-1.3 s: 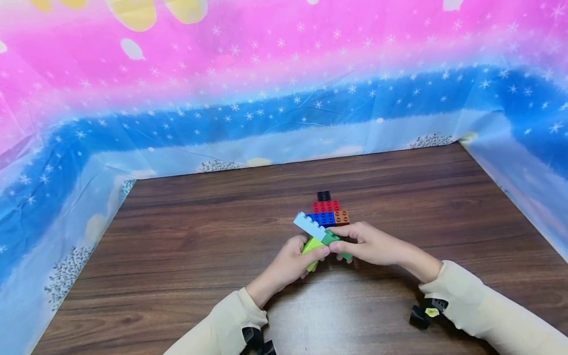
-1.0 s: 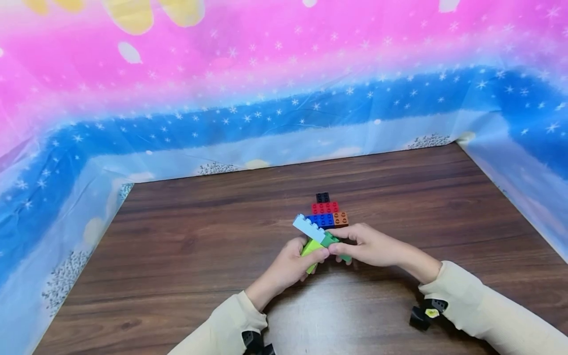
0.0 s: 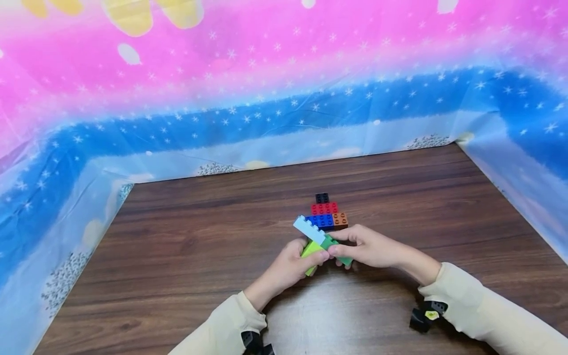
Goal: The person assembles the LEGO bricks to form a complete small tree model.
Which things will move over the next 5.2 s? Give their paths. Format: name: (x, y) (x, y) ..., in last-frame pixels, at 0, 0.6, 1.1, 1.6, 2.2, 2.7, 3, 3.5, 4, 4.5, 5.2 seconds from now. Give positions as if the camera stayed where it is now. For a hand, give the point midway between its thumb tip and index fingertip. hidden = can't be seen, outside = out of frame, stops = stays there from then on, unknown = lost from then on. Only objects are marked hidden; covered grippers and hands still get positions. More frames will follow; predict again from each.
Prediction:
right hand: (317, 243) (316, 242) (316, 223) (312, 234) (313, 217) (314, 218) (313, 223) stops

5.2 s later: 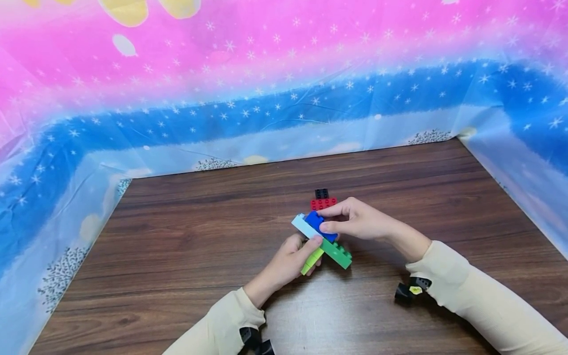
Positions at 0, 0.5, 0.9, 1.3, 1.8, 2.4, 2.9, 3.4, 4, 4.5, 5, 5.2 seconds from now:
dark blue LEGO brick: (321, 226) (320, 225) (321, 227) (320, 228) (320, 227) (316, 222) (310, 222) stops
small orange LEGO brick: hidden hidden hidden hidden hidden (338, 216) (338, 218) (338, 227) (333, 232) stops
right hand: (312, 219) (311, 219) (312, 220) (311, 221) (310, 221) (323, 204) (332, 221) (334, 227) (330, 232) stops

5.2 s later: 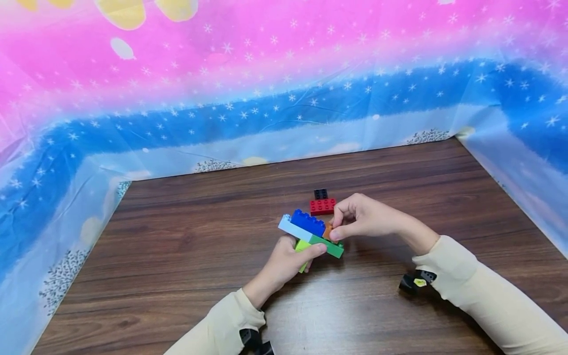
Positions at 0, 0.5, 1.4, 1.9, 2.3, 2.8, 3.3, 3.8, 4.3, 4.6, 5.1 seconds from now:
red LEGO brick: (323, 206) (323, 206) (323, 206) (323, 206) (323, 206) (323, 206) (323, 206) (329, 212) (334, 217) (332, 214) (330, 219)
right hand: (327, 233) (326, 234) (325, 233) (324, 232) (323, 233) (324, 233) (323, 204) (325, 216) (324, 217) (321, 210) (318, 213)

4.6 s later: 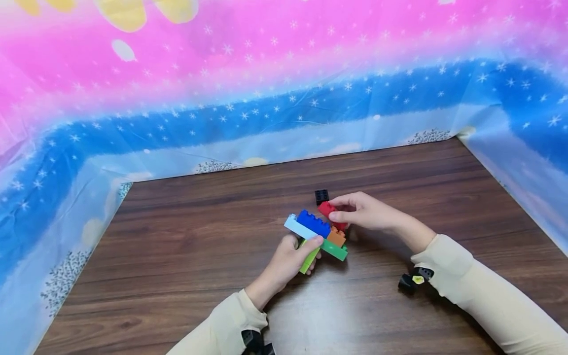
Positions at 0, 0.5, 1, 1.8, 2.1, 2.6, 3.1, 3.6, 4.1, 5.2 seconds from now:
red LEGO brick: (333, 215) (331, 219) (329, 222) (328, 222) (328, 222) (327, 222) (328, 223) (327, 222) (321, 218) (320, 217)
right hand: (322, 210) (319, 213) (317, 215) (316, 217) (315, 217) (315, 216) (316, 219) (314, 218) (311, 212) (309, 208)

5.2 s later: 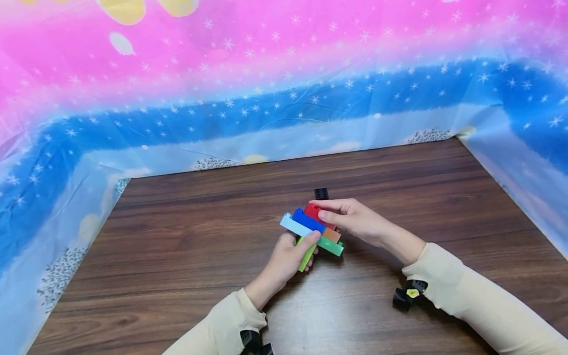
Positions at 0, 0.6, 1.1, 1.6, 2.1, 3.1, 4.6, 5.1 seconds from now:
small black LEGO brick: (321, 194) (321, 194) (339, 207) (327, 205) (327, 207) (324, 206) stops
right hand: (308, 207) (312, 194) (321, 210) (321, 201) (319, 204) (317, 202) (313, 204) (312, 203)

